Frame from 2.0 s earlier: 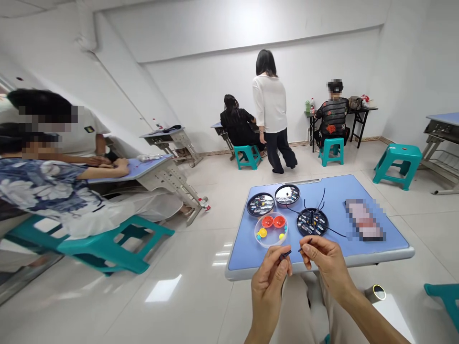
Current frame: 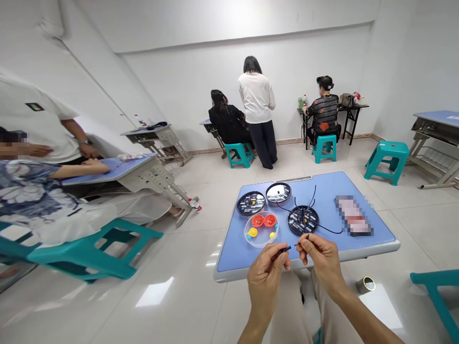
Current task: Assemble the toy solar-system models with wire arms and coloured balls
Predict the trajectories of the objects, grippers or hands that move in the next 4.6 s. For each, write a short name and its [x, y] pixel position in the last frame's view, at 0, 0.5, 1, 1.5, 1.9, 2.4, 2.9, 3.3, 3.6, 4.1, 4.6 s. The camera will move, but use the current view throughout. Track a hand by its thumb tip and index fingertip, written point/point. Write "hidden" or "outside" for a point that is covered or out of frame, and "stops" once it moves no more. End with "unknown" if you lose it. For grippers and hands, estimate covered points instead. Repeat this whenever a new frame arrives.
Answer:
short black plastic post: [285, 249] [295, 248] [296, 248] [297, 249] [296, 247] [295, 249] [298, 232] [300, 215] [297, 215] stops
short thin black wire arm: [301, 243] [309, 241] [308, 243] [307, 244] [305, 241] [305, 244] [307, 233] [304, 213] hidden hidden hidden
left hand: [285, 253]/[287, 247] [295, 251]/[297, 244] [296, 252]/[300, 244] [295, 253]/[299, 245] [295, 251]/[298, 244] [294, 252]/[297, 244] [298, 230]/[296, 225] [299, 216]/[301, 208] [297, 215]/[302, 207] [298, 209]/[300, 207] [300, 209]/[302, 207]
right hand: [301, 239]/[298, 248] [310, 237]/[306, 247] [308, 239]/[307, 255] [306, 237]/[305, 254] [303, 236]/[304, 253] [301, 241]/[301, 258] [303, 236]/[299, 241] [307, 216]/[302, 220] [302, 213]/[298, 216] [309, 207]/[301, 209] [307, 207]/[302, 213]

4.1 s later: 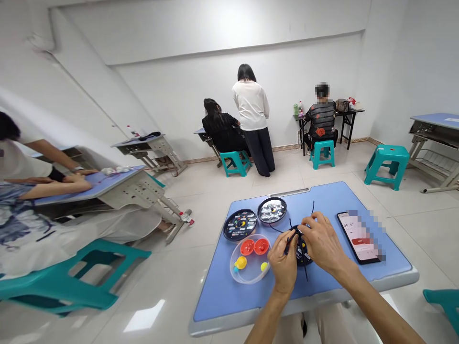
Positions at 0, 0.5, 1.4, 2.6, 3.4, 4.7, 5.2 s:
left hand: [296, 236]/[298, 232] [299, 236]/[301, 232] [299, 237]/[302, 235] [224, 285]/[230, 279] [244, 268]/[244, 261] [256, 253]/[247, 241] [250, 255]/[248, 245]
right hand: [309, 232]/[300, 234] [306, 231]/[301, 238] [305, 232]/[304, 240] [262, 254]/[260, 254] [265, 261]/[260, 257] [254, 246]/[251, 244] [255, 238]/[247, 242]

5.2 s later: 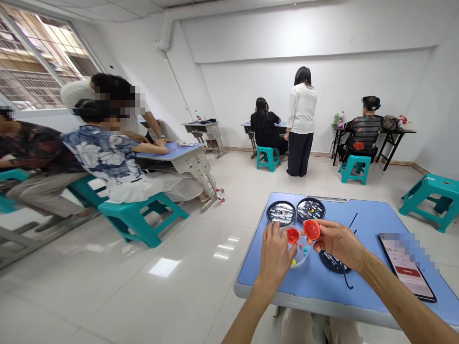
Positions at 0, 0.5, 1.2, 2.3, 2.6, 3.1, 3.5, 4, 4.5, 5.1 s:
red half-sphere shell: [293, 235] [302, 273] [314, 305] [318, 289] [324, 286] [328, 286] [348, 271] [341, 277] [356, 240] [348, 227]
red half-sphere shell: [311, 229] [321, 268] [323, 302] [324, 284] [330, 283] [335, 283] [354, 268] [348, 274] [358, 234] [350, 222]
left hand: [293, 241]/[292, 232] [308, 287]/[301, 256] [322, 325]/[313, 272] [329, 299]/[319, 264] [340, 296]/[327, 264] [343, 292]/[330, 263] [360, 282]/[344, 248] [361, 296]/[345, 255] [345, 259]/[333, 238] [337, 252]/[333, 238]
right hand: [316, 226]/[306, 228] [330, 263]/[312, 253] [337, 317]/[311, 299] [327, 294]/[316, 290] [331, 284]/[326, 300] [336, 287]/[329, 299] [349, 283]/[337, 270] [348, 284]/[346, 291] [354, 242]/[352, 240] [346, 225]/[347, 225]

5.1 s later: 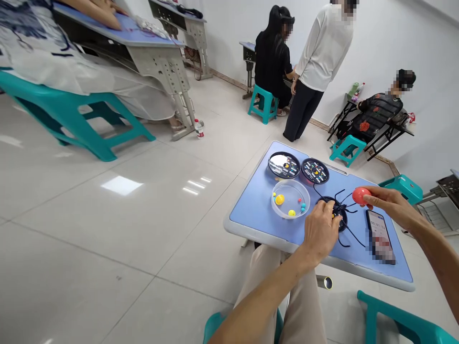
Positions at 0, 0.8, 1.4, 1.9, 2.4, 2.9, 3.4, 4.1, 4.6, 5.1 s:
red half-sphere shell: [360, 198] [352, 204] [354, 202] [353, 203] [351, 204] [350, 205] [342, 206] [342, 208] [346, 206] [346, 206]
red half-sphere shell: [362, 194] [354, 200] [356, 198] [355, 200] [353, 200] [351, 201] [343, 203] [344, 206] [349, 202] [349, 202]
yellow ringed planet ball: [280, 199] [280, 199] [280, 199] [280, 199] [280, 199] [280, 199] [280, 199] [280, 199] [274, 198] [334, 249]
left hand: [338, 217]/[337, 204] [342, 214]/[342, 209] [343, 212]/[343, 207] [344, 212]/[344, 206] [343, 211]/[344, 208] [342, 211]/[345, 209] [336, 215]/[339, 205] [311, 225]/[315, 215] [274, 219]/[275, 206] [319, 258]/[328, 237]
right hand: [362, 195]/[354, 196] [352, 206]/[348, 197] [353, 204]/[348, 197] [351, 205]/[348, 196] [350, 208]/[343, 196] [350, 208]/[342, 198] [350, 211]/[341, 195] [341, 201]/[334, 195] [282, 206]/[277, 204] [354, 261]/[328, 242]

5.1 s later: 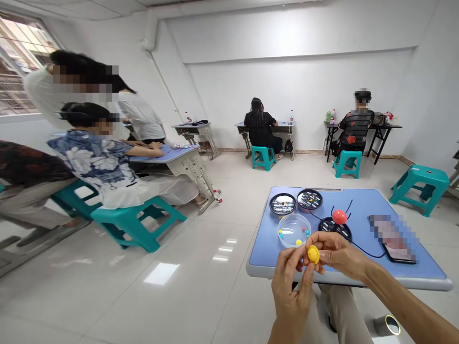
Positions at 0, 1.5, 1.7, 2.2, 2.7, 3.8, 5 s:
yellow ringed planet ball: [313, 254] [403, 266] [404, 270] [398, 252] [391, 247] [385, 245] [386, 247]
left hand: [307, 265]/[305, 246] [397, 270]/[402, 259] [395, 275]/[402, 264] [382, 258]/[382, 246] [381, 252]/[389, 247] [382, 251]/[391, 252] [377, 264]/[378, 246]
right hand: [318, 256]/[307, 250] [407, 270]/[393, 261] [407, 276]/[391, 262] [403, 251]/[392, 245] [393, 247]/[384, 241] [387, 247]/[376, 246] [395, 253]/[386, 232]

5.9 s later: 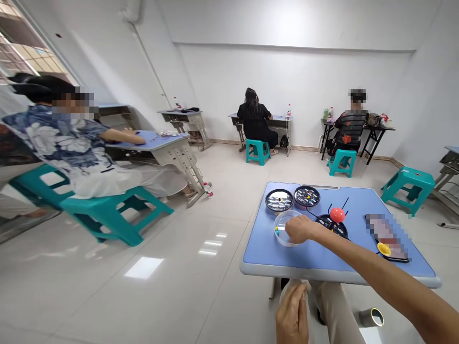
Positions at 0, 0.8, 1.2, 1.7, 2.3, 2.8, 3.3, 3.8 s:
plain yellow planet ball: hidden [325, 270] [345, 262] [352, 250] [350, 249] [351, 247] [352, 247] [352, 252]
left hand: [300, 298]/[308, 285] [325, 280]/[327, 265] [334, 278]/[336, 261] [345, 258]/[347, 248] [346, 254]/[353, 253] [348, 253]/[356, 257] [348, 252]/[356, 258] [349, 254]/[357, 254]
right hand: [296, 236]/[292, 238] [333, 262]/[333, 273] [352, 259]/[342, 254] [354, 248]/[348, 245] [351, 248]/[346, 244] [352, 248]/[347, 244] [353, 247]/[348, 243] [356, 253]/[342, 253]

